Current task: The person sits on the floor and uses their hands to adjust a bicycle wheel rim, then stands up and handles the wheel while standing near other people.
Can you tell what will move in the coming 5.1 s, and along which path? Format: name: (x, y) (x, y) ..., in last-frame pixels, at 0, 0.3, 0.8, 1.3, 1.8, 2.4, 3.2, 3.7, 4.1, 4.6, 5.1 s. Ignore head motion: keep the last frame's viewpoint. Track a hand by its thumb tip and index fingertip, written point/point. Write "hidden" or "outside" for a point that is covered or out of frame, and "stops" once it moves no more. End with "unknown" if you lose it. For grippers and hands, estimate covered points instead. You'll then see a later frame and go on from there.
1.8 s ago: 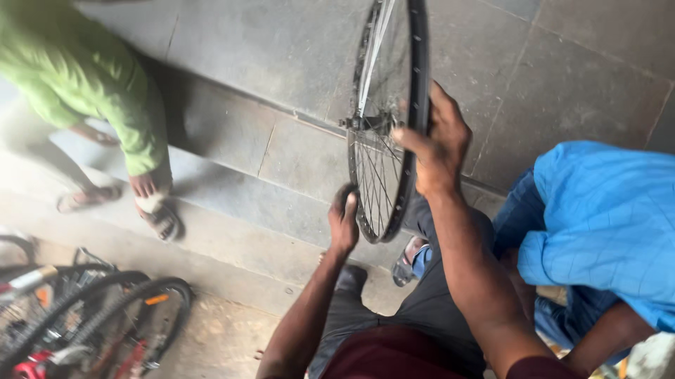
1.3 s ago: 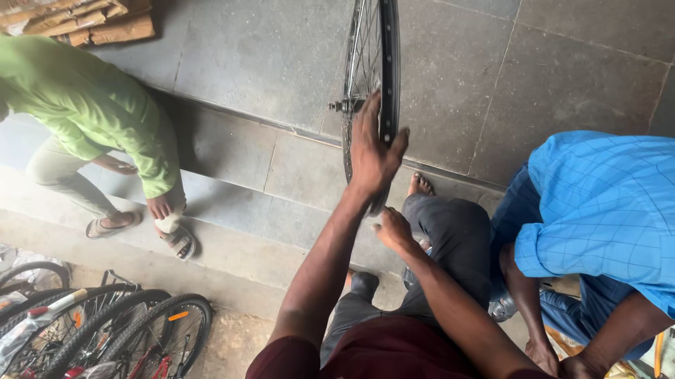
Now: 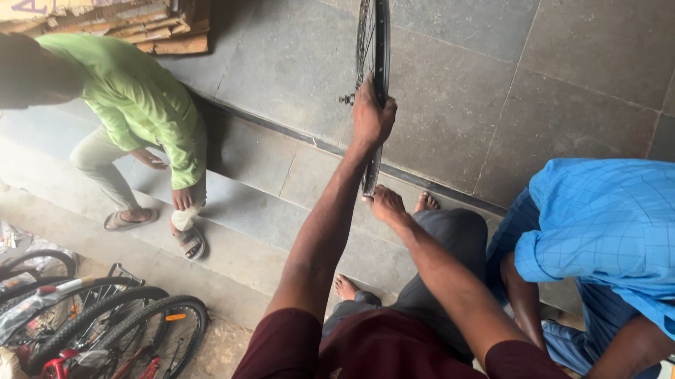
black spoked bicycle wheel without tire: (371, 93) (373, 95) (373, 85) (370, 117) (365, 114) (329, 151) (346, 191) (347, 181) (346, 179) stops
left hand: (390, 100)/(370, 73) (386, 106)/(365, 75) (384, 108)/(369, 85) (374, 166)/(360, 138) (378, 144)/(360, 126) (321, 240)/(338, 243) (308, 262)/(317, 257) (310, 253)/(318, 247) (311, 255)/(319, 247) (312, 244)/(318, 244) (307, 241)/(312, 237)
right hand: (362, 200)/(371, 194) (381, 154)/(385, 152) (376, 159)/(381, 153) (367, 223)/(369, 217) (397, 194)/(399, 199) (377, 163)/(374, 168) (413, 144)/(410, 157) (387, 102)/(397, 107) (383, 97)/(392, 107) (384, 97)/(394, 107) (395, 96)/(403, 104)

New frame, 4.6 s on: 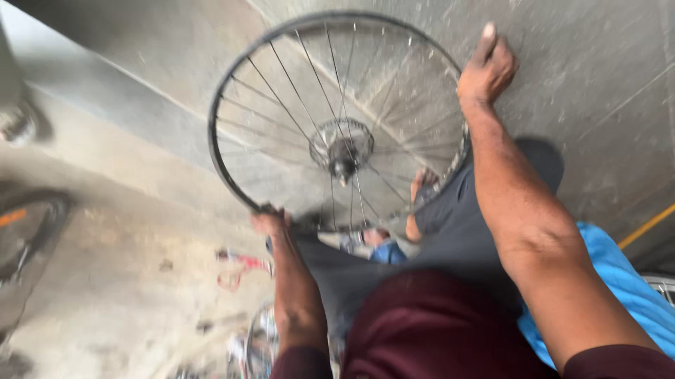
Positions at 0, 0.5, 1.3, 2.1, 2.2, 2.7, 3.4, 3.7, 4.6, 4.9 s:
black spoked bicycle wheel without tire: (341, 137) (342, 132) (336, 131) (337, 133) (336, 123) (384, 156) (507, 196) (495, 185) (476, 187) (477, 181)
left hand: (254, 202)/(262, 202) (246, 196)/(256, 193) (251, 195)/(256, 195) (239, 181)/(250, 183) (242, 192)/(253, 190) (264, 143)/(275, 141) (435, 199)/(483, 155) (445, 233)/(493, 169) (467, 161)/(441, 158) (471, 160)/(445, 158)
right hand: (488, 28)/(482, 51) (503, 29)/(497, 45) (490, 22)/(482, 43) (491, 6)/(491, 14) (487, 21)/(497, 23) (520, 271)/(535, 229) (514, 226)/(535, 212) (444, 202)/(485, 181) (499, 182)/(486, 181) (496, 180)/(483, 180)

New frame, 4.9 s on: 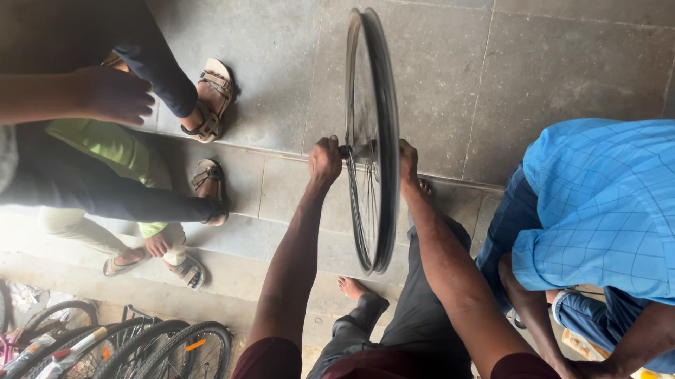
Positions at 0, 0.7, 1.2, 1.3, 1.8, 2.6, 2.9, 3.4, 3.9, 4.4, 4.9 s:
black spoked bicycle wheel without tire: (372, 147) (367, 134) (367, 133) (366, 134) (370, 133) (368, 134) (369, 134) (368, 134) (349, 127) (358, 137) (340, 131)
left hand: (333, 134)/(333, 146) (328, 126)/(329, 138) (328, 126)/(330, 139) (328, 125)/(330, 139) (330, 125)/(331, 139) (331, 125)/(331, 138) (331, 125)/(331, 138) (332, 126)/(332, 138) (360, 171)/(327, 135) (371, 164)/(330, 127) (350, 165)/(329, 133)
right hand: (391, 140)/(386, 146) (387, 130)/(384, 138) (388, 129)/(384, 136) (388, 129)/(385, 136) (393, 129)/(388, 135) (391, 126)/(384, 136) (391, 129)/(387, 136) (392, 128)/(386, 136) (384, 137)/(380, 135) (368, 206)/(360, 211) (342, 243)/(349, 225)

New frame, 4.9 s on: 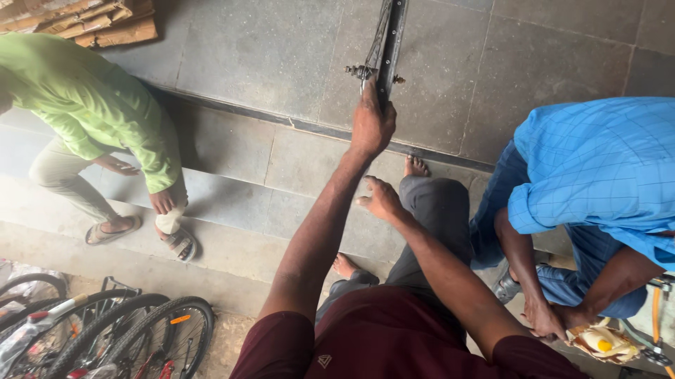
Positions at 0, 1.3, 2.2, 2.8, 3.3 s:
black spoked bicycle wheel without tire: (382, 74) (384, 85) (374, 96) (372, 102) (288, 228)
left hand: (386, 106)/(371, 75) (392, 103)/(376, 69) (371, 86)/(375, 66) (381, 71)/(360, 60) (300, 253)/(288, 249)
right hand: (360, 194)/(366, 179) (354, 192)/(358, 185) (371, 235)/(372, 230) (450, 248)/(453, 243) (408, 236)/(408, 231)

